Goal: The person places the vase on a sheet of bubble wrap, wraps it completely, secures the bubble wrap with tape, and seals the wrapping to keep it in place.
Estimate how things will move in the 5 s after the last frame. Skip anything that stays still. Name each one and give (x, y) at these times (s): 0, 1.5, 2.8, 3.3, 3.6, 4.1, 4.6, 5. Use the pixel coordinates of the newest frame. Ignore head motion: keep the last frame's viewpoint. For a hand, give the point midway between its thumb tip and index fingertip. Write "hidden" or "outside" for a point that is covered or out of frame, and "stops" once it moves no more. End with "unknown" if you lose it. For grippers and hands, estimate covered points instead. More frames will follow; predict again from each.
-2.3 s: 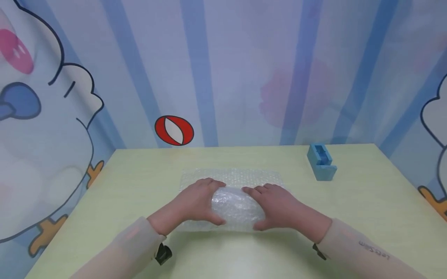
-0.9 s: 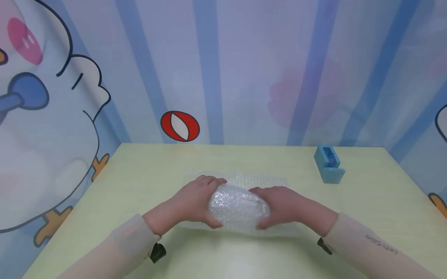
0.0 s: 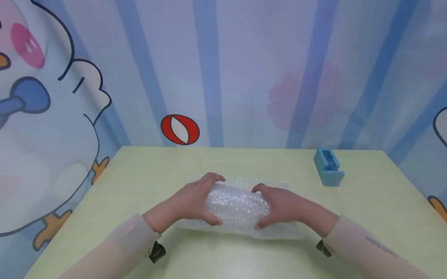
bubble-wrapped vase: (237, 208) (237, 204) (240, 216) (239, 220) (239, 214) (239, 212) (234, 205) (234, 205)
left hand: (223, 196) (228, 193) (223, 205) (221, 210) (224, 195) (224, 190) (226, 183) (227, 180)
right hand: (250, 203) (252, 203) (251, 208) (254, 211) (253, 201) (254, 194) (249, 202) (250, 198)

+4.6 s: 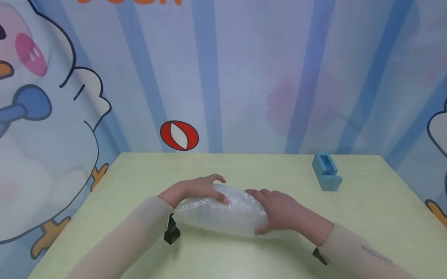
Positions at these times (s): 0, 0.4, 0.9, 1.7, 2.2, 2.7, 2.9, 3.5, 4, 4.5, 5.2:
bubble-wrapped vase: (233, 210) (233, 210) (235, 209) (236, 212) (238, 210) (240, 205) (241, 204) (239, 202) (239, 199) (238, 198) (237, 195)
left hand: (226, 188) (226, 185) (225, 200) (222, 205) (223, 201) (224, 194) (224, 194) (225, 193) (227, 190) (228, 185) (230, 184)
right hand: (248, 207) (249, 203) (249, 204) (249, 203) (249, 201) (251, 194) (251, 193) (254, 202) (255, 200) (255, 197) (256, 194)

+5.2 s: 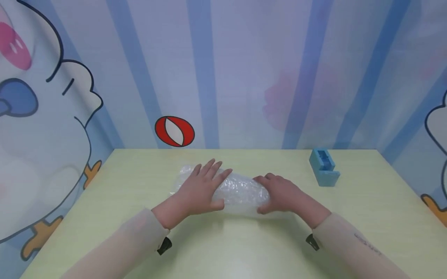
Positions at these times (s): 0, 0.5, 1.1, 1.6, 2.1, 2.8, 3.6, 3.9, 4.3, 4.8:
bubble-wrapped vase: (235, 192) (234, 192) (235, 190) (236, 192) (237, 197) (239, 201) (238, 196) (238, 196) (238, 194) (237, 191)
left hand: (227, 181) (225, 192) (225, 187) (225, 188) (226, 193) (227, 196) (228, 189) (228, 188) stops

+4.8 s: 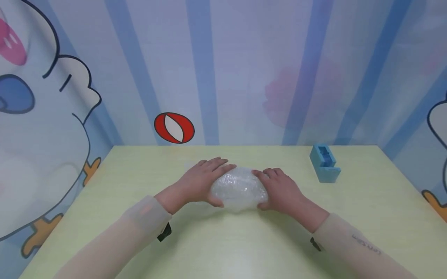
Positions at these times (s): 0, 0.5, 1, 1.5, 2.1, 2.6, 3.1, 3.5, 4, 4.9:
bubble-wrapped vase: (237, 188) (236, 184) (238, 183) (238, 193) (238, 187) (238, 186) (238, 182) (238, 182) (238, 182) (240, 178)
left hand: (228, 182) (224, 184) (225, 182) (223, 191) (223, 179) (222, 178) (220, 173) (217, 175) (216, 184) (219, 177)
right hand: (254, 185) (253, 180) (252, 177) (250, 183) (259, 179) (264, 175) (263, 172) (261, 172) (259, 183) (262, 176)

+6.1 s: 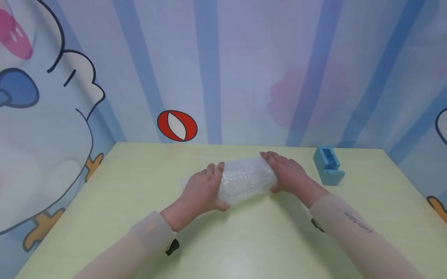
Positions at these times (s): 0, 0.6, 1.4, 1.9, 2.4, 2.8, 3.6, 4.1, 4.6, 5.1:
bubble-wrapped vase: (241, 180) (237, 181) (246, 202) (246, 202) (243, 199) stops
left hand: (226, 181) (229, 184) (242, 187) stops
right hand: (263, 169) (261, 163) (253, 157) (246, 155) (241, 153) (239, 153) (282, 155) (322, 171) (331, 175) (329, 173)

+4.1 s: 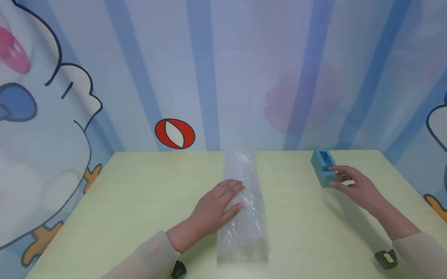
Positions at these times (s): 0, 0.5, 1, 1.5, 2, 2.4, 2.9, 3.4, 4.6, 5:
piece of clear tape: hidden hidden hidden hidden hidden hidden hidden hidden (321, 164) (302, 158)
right hand: (320, 173) (329, 176) (326, 174) (323, 173) (322, 174) (322, 174) (322, 175) (325, 172) (318, 160) (296, 152)

